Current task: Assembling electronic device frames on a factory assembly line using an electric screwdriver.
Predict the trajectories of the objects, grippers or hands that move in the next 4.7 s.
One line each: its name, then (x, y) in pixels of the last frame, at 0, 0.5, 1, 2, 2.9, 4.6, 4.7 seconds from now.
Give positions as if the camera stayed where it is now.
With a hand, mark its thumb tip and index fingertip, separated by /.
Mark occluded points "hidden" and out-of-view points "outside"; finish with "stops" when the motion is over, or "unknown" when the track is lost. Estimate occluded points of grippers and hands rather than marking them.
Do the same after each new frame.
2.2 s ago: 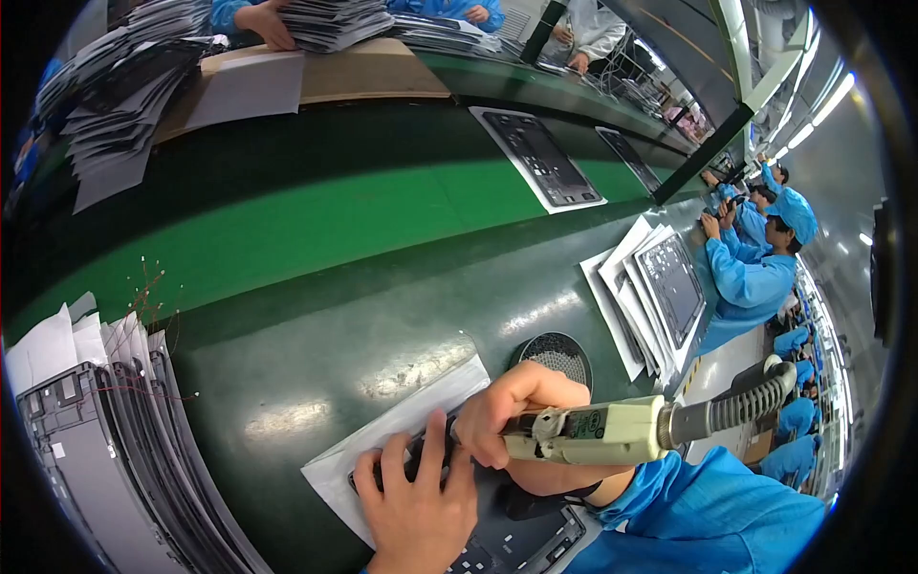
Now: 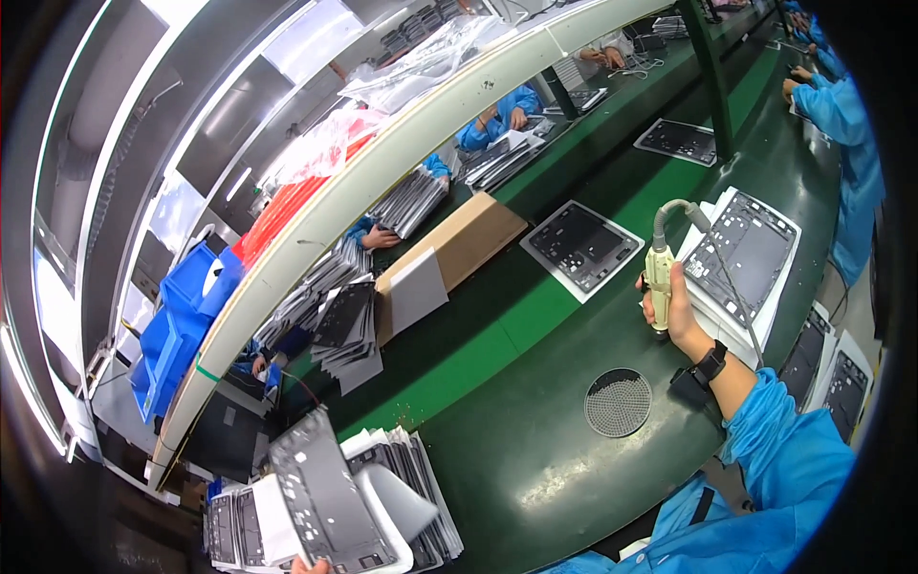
cream electric screwdriver: (660, 287) (661, 292) (658, 296) (638, 313) (645, 300) (657, 299) (656, 297)
dark tablet frame on white sheet: (327, 495) (262, 447) (354, 512) hidden hidden (367, 488) (367, 488)
dark tablet frame on white sheet: (581, 248) (581, 248) (581, 248) (581, 248) (559, 262) (534, 362) (532, 375)
left hand: (327, 570)/(323, 557) (238, 520)/(247, 509) (332, 571)/(332, 564) (561, 333)/(555, 322) (571, 310)/(568, 303) (520, 431)/(519, 429) (522, 453)/(520, 448)
right hand: (683, 260)/(643, 287) (683, 265)/(643, 290) (680, 272)/(641, 294) (646, 312)/(622, 305) (655, 297)/(630, 304) (673, 291)/(637, 299) (676, 288)/(639, 297)

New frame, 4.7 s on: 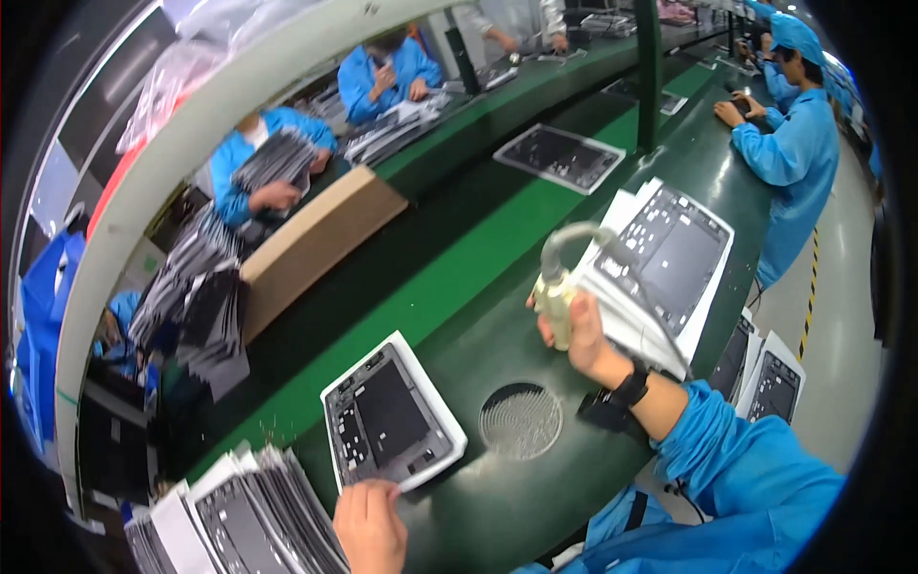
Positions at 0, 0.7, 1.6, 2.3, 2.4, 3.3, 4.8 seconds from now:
cream electric screwdriver: (555, 306) (555, 309) (584, 315) (546, 423) (545, 423) (470, 491) (532, 457)
dark tablet frame on white sheet: (387, 419) (461, 539) (462, 514) (455, 491) (456, 490) (439, 508) (452, 508)
left hand: (398, 495)/(395, 490) outside/(540, 573) (485, 513)/(476, 485) stops
right hand: (585, 297)/(532, 303) (583, 287)/(532, 300) (621, 328)/(543, 299) (595, 464)/(501, 415) (593, 464)/(501, 418) (456, 514)/(445, 482) (572, 496)/(494, 427)

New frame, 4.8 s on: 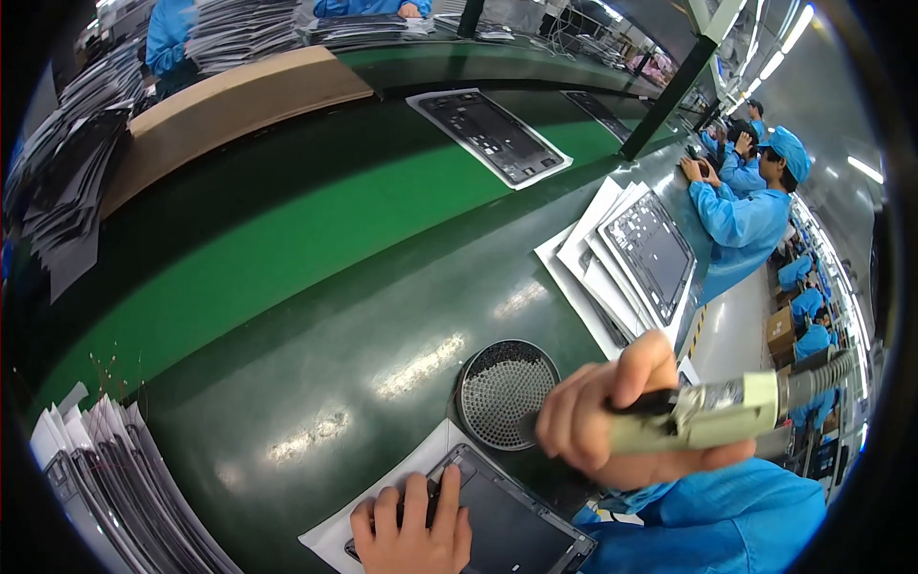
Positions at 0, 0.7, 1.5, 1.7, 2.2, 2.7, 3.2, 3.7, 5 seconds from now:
cream electric screwdriver: (699, 416) (640, 376) (687, 482) (588, 539) (563, 521) (541, 521) (506, 467) (613, 257) (593, 248)
dark tablet frame on white sheet: (485, 528) (513, 484) (474, 542) (444, 560) (428, 567) outside (477, 565) (536, 538) hidden
left hand: (455, 512)/(443, 483) (446, 511)/(435, 490) (431, 521)/(413, 486) (427, 524)/(418, 492) (438, 524)/(432, 501) (441, 520)/(433, 496) (447, 510)/(451, 485) (426, 534)/(428, 506) unknown
right hand: (744, 449)/(622, 387) (697, 416)/(575, 348) (696, 517)/(597, 459) (572, 571)/(479, 507) (652, 552)/(467, 496) (566, 562)/(455, 491) (579, 501)/(443, 444) (646, 260)/(581, 232) (623, 232)/(564, 235)

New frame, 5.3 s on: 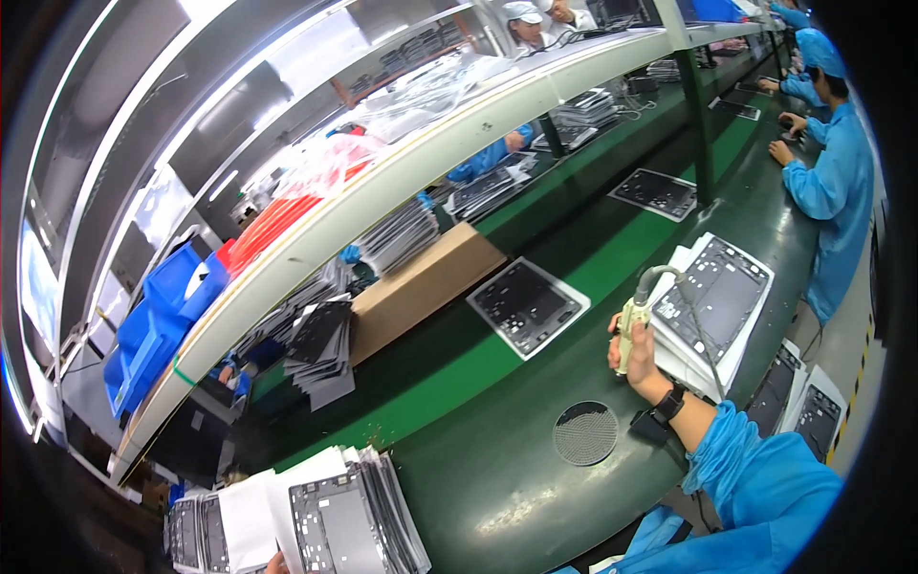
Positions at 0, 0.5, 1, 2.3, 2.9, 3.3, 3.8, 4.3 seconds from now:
cream electric screwdriver: (630, 334) (639, 326) (641, 329) (649, 326) (641, 331) stops
dark tablet frame on white sheet: (339, 528) (341, 536) (340, 538) (326, 495) stops
dark tablet frame on white sheet: (526, 306) (526, 306) (526, 306) (526, 306) (526, 306) (502, 318) (495, 320) (489, 328)
left hand: outside/(284, 556) (309, 550)/(299, 545) (300, 537)/(300, 536) (491, 527)/(495, 519) (476, 380)/(466, 388) (505, 376)/(502, 370) (500, 375)/(503, 368) (500, 374)/(490, 379)
right hand: (640, 318)/(615, 329) (655, 310)/(625, 322) (658, 311)/(628, 324) (658, 305)/(628, 324) (653, 313)/(625, 331) stops

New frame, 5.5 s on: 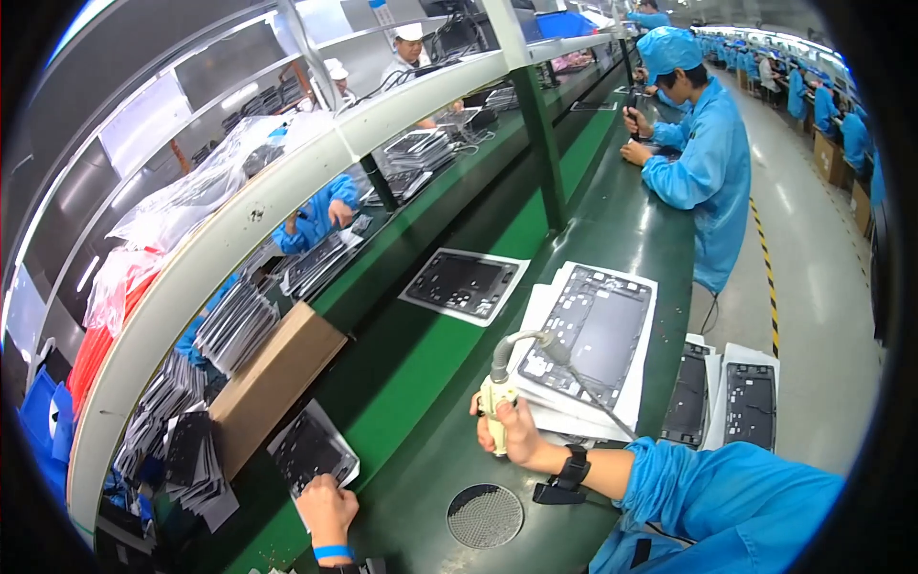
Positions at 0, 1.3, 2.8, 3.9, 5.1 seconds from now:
cream electric screwdriver: (496, 412) (497, 410) (503, 409) (499, 415) (492, 518)
dark tablet frame on white sheet: (311, 452) outside outside outside outside
left hand: (341, 492)/(336, 493) outside outside outside/(444, 566) outside/(457, 569)
right hand: (502, 398)/(476, 412) (512, 390)/(479, 405) (515, 392)/(484, 406) (506, 401)/(479, 413) (534, 541)/(463, 506)

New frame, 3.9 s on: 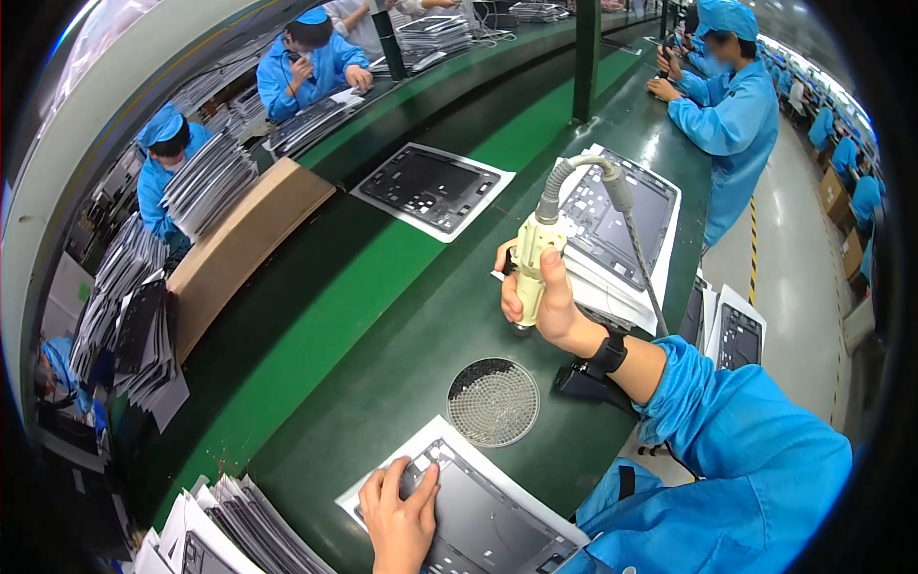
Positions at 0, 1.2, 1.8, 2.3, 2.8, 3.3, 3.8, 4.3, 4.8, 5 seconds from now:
cream electric screwdriver: (535, 267) (542, 391) (539, 389) (490, 468) (480, 461) (487, 456) (565, 378) (593, 336) (616, 308) (650, 324)
dark tablet frame on white sheet: (470, 517) (507, 495) (504, 494) (502, 497) (504, 494) (505, 497) (512, 486) (534, 468) (548, 457) (554, 453)
left hand: (437, 491)/(433, 474) (458, 496)/(451, 477) (458, 496)/(452, 478) (459, 493)/(454, 473) (464, 489)/(458, 470) (463, 490)/(458, 468) (466, 485)/(457, 471) (486, 470)/(478, 457) (503, 459)/(494, 446) (513, 448)/(503, 439)
right hand: (554, 243)/(503, 268) (613, 418)/(491, 378) (602, 420)/(488, 377) (486, 510)/(440, 447) (504, 493)/(438, 441) (505, 490)/(445, 450) (631, 405)/(511, 362) (650, 354)/(540, 331) (674, 323)/(562, 304) (737, 326)/(584, 325)

